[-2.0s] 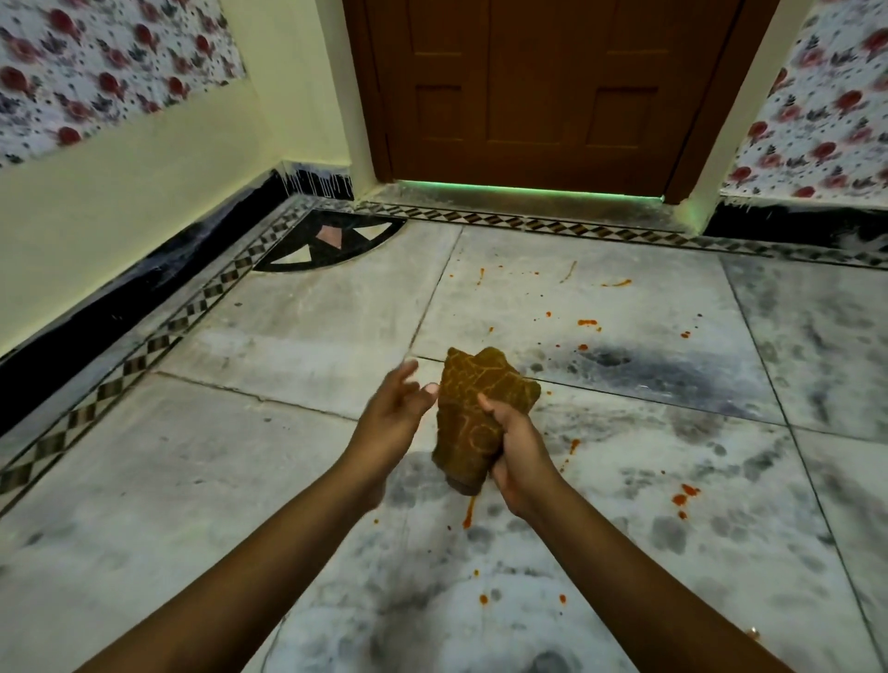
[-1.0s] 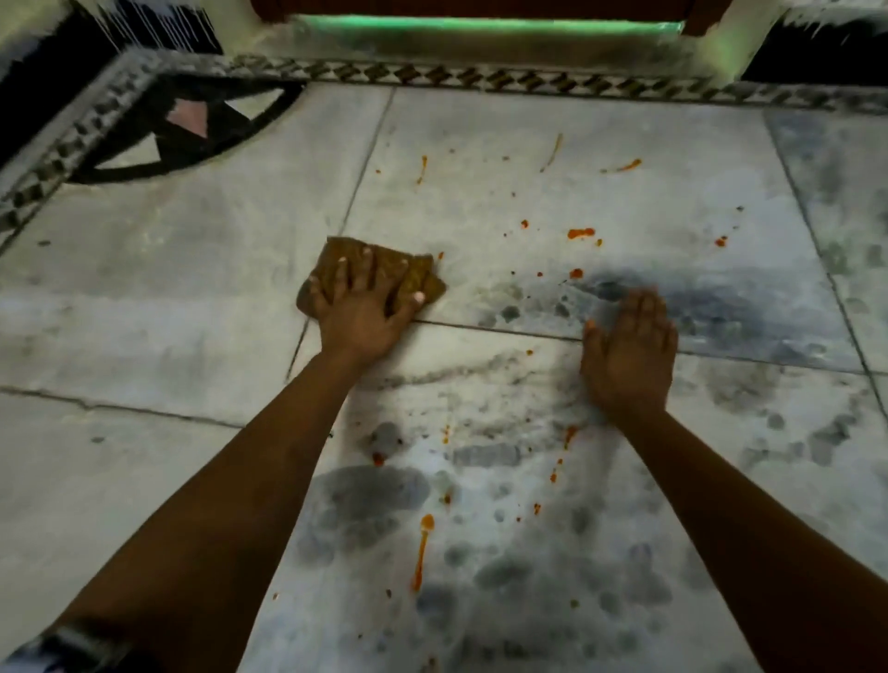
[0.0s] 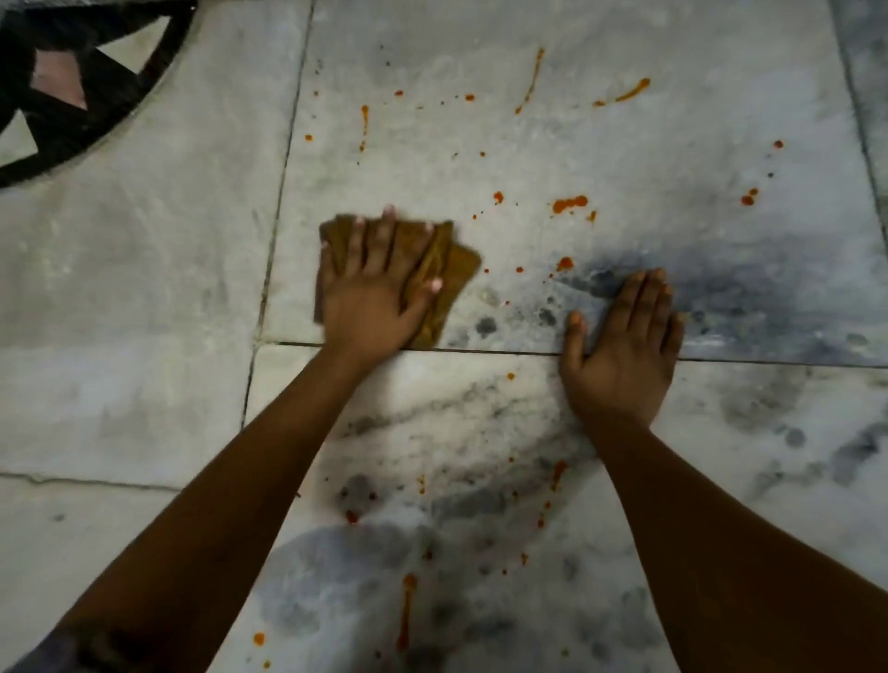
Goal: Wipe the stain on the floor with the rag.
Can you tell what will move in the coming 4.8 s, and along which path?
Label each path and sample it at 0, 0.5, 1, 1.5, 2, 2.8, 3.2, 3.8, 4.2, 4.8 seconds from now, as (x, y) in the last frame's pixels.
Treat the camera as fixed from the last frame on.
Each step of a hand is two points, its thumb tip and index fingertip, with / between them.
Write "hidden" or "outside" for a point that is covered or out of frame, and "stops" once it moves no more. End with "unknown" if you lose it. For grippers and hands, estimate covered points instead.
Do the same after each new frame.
mustard brown rag: (393, 278) (385, 195) (371, 130) (354, 90) (355, 60) (396, 117) (446, 165) (396, 164) (392, 242) (375, 264)
left hand: (431, 276)/(419, 218) (421, 190)/(403, 139) (415, 117)/(376, 80) (404, 109)/(381, 63) (407, 63)/(388, 28) (424, 121)/(406, 96) (479, 164)/(483, 120) (428, 149)/(417, 108) (421, 234)/(412, 197) (409, 246)/(384, 205)
right hand: (578, 311)/(645, 274) (579, 311)/(646, 272) (581, 310)/(647, 274) (582, 310)/(645, 276) (580, 311)/(645, 276) (580, 312)/(645, 278) (580, 312)/(646, 277) (581, 312)/(645, 278) (579, 313)/(644, 276) (603, 315)/(648, 271)

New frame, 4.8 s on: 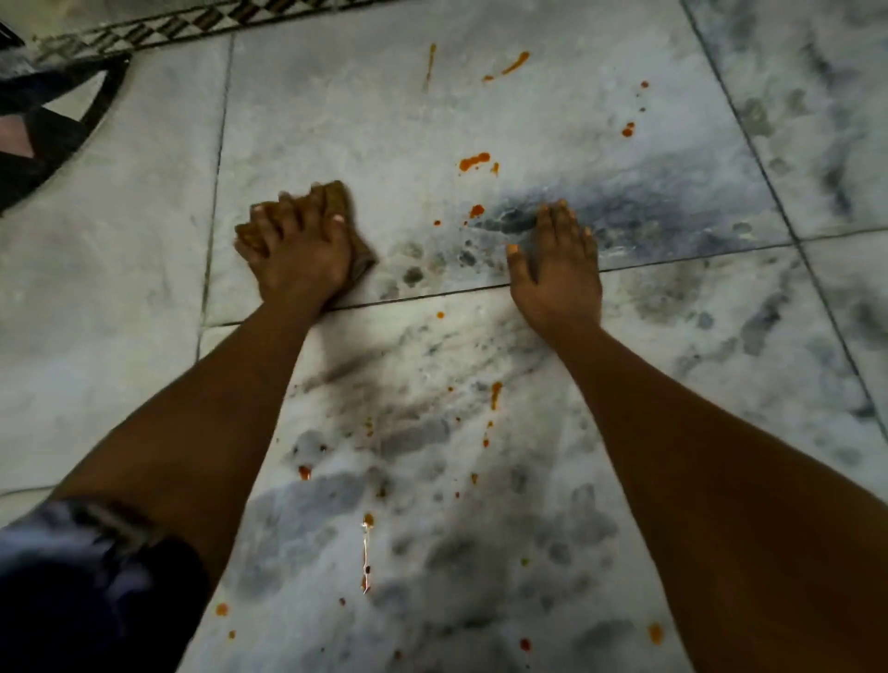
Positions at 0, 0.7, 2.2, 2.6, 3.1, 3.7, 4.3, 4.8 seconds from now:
mustard brown rag: (305, 241) (446, 160) (446, 235) (388, 159) (416, 75) (491, 67) (480, 63) (449, 133)
left hand: (332, 217)/(306, 188) (483, 128)/(459, 104) (485, 235)/(491, 194) (423, 137)/(423, 102) (451, 56)/(449, 31) (532, 44)/(535, 16) (519, 44)/(524, 20) (493, 118)/(491, 88)
right hand: (512, 245)/(549, 203) (566, 238)/(608, 187) (567, 235)/(607, 186) (510, 190)/(542, 139) (506, 187)/(539, 147) (506, 186)/(540, 144) (509, 177)/(539, 127) (522, 166)/(556, 121)

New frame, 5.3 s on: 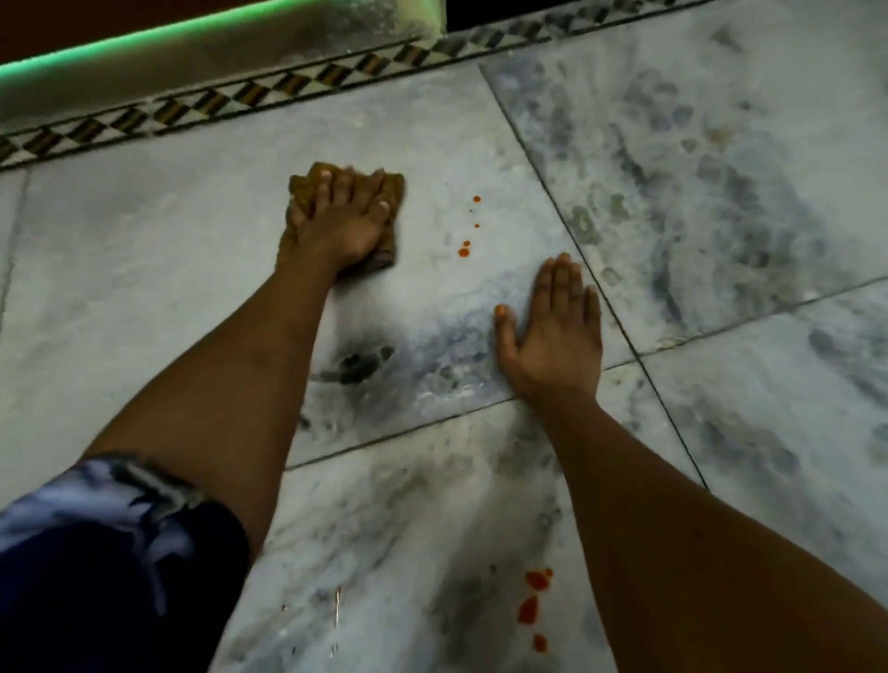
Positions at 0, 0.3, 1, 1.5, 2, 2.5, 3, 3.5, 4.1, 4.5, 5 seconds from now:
mustard brown rag: (341, 221) (440, 231) (419, 236) (396, 234) (376, 255) (361, 303) (383, 343) (88, 648) outside outside outside
left hand: (386, 199)/(378, 172) (489, 225)/(496, 188) (468, 234)/(475, 197) (450, 222)/(446, 187) (424, 231)/(414, 198) (414, 289)/(408, 248) (435, 343)/(453, 306) (94, 636)/(149, 533) outside outside outside
right hand: (505, 306)/(553, 258) (495, 296)/(533, 249) (497, 300)/(534, 245) (522, 331)/(562, 276) (520, 331)/(562, 278) (520, 333)/(563, 279) (523, 328)/(561, 281) (352, 632)/(388, 480) outside outside/(396, 672) outside/(395, 661)

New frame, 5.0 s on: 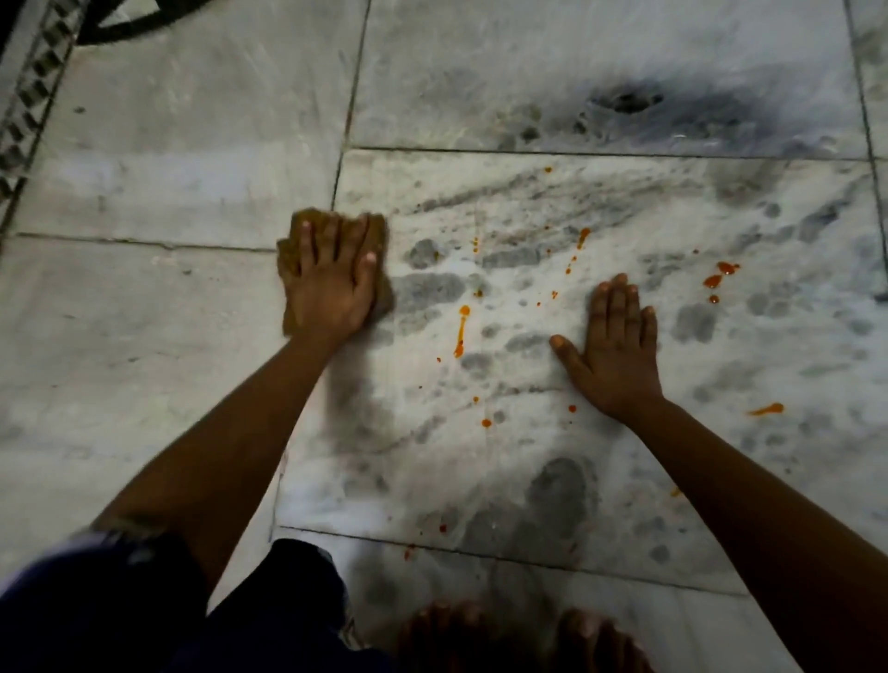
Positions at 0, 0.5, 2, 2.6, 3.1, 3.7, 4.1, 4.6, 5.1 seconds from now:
mustard brown rag: (334, 271) (375, 273) (546, 268) (541, 281) (489, 265) (457, 324) (404, 294) (384, 297) (455, 290)
left hand: (369, 258)/(362, 225) (411, 266)/(404, 232) (587, 289)/(604, 248) (579, 296)/(594, 256) (536, 281)/(528, 228) (501, 329)/(495, 280) (447, 295)/(436, 255) (425, 295)/(413, 254) (503, 302)/(505, 256)
right hand: (552, 336)/(606, 282) (554, 332)/(603, 289) (581, 344)/(626, 296) (578, 356)/(626, 299) (580, 343)/(624, 293) (547, 336)/(579, 282) (549, 339)/(578, 281) (551, 341)/(578, 280) (545, 334)/(577, 280)

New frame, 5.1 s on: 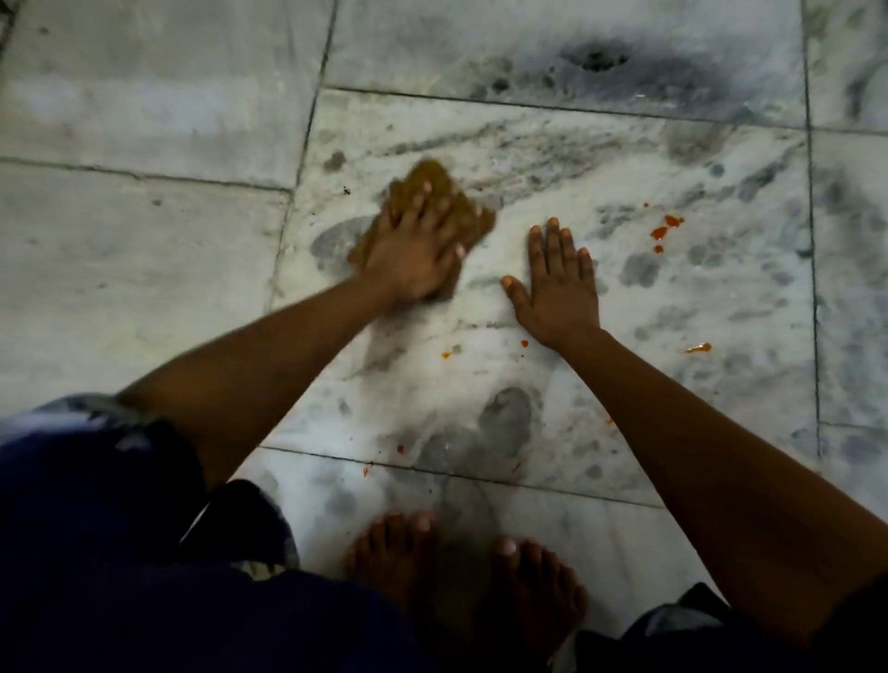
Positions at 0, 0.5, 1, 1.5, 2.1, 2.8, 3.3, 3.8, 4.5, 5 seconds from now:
mustard brown rag: (422, 229) (336, 294) (311, 298) (386, 405) (432, 378) (406, 300) (438, 275) (497, 320) (478, 251) (524, 276)
left hand: (466, 240)/(471, 200) (378, 308)/(377, 260) (359, 305)/(355, 262) (433, 419)/(430, 369) (471, 398)/(473, 347) (441, 304)/(436, 263) (479, 287)/(479, 244) (527, 355)/(546, 315) (517, 249)/(509, 210) (563, 284)/(559, 248)
right hand: (504, 275)/(537, 226) (469, 305)/(482, 251) (467, 305)/(485, 250) (496, 437)/(511, 379) (502, 451)/(525, 391) (523, 434)/(545, 375) (535, 431)/(550, 374) (662, 423)/(707, 381) (661, 420)/(705, 378) (720, 382)/(769, 348)

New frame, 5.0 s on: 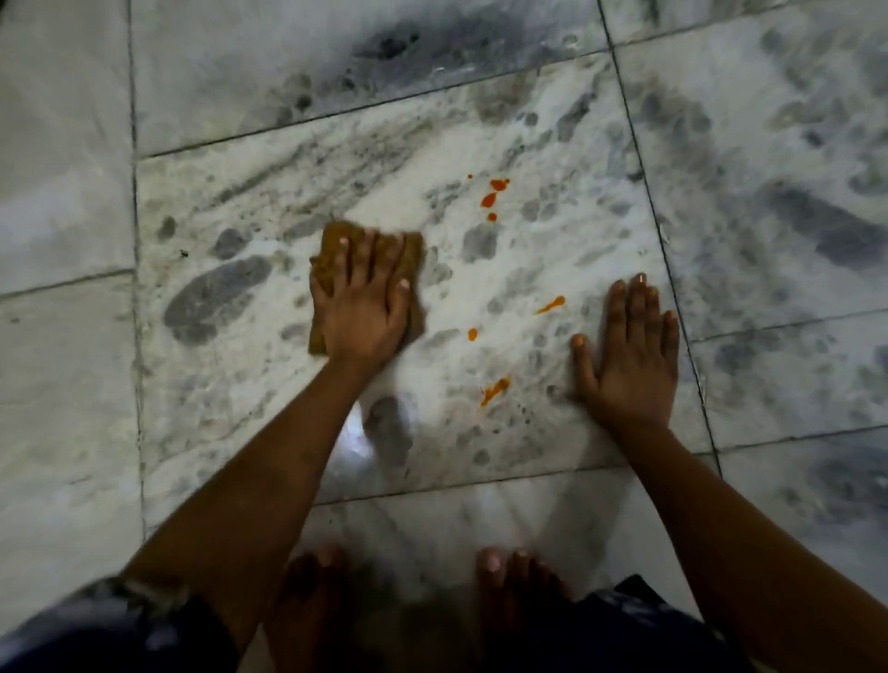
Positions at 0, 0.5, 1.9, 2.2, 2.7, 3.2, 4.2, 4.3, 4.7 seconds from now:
mustard brown rag: (366, 286) (414, 214) (498, 220) (468, 140) (506, 244) (527, 318) (497, 399) (459, 400) (496, 331)
left hand: (403, 282)/(397, 246) (443, 198)/(438, 164) (539, 238)/(551, 196) (509, 143)/(514, 112) (539, 270)/(561, 235) (569, 349)/(585, 301) (544, 427)/(552, 378) (500, 428)/(507, 380) (541, 339)/(532, 290)
right hand: (580, 332)/(623, 282) (581, 334)/(624, 285) (580, 332)/(621, 284) (579, 332)/(622, 283) (581, 330)/(621, 285) (604, 377)/(640, 329) stops

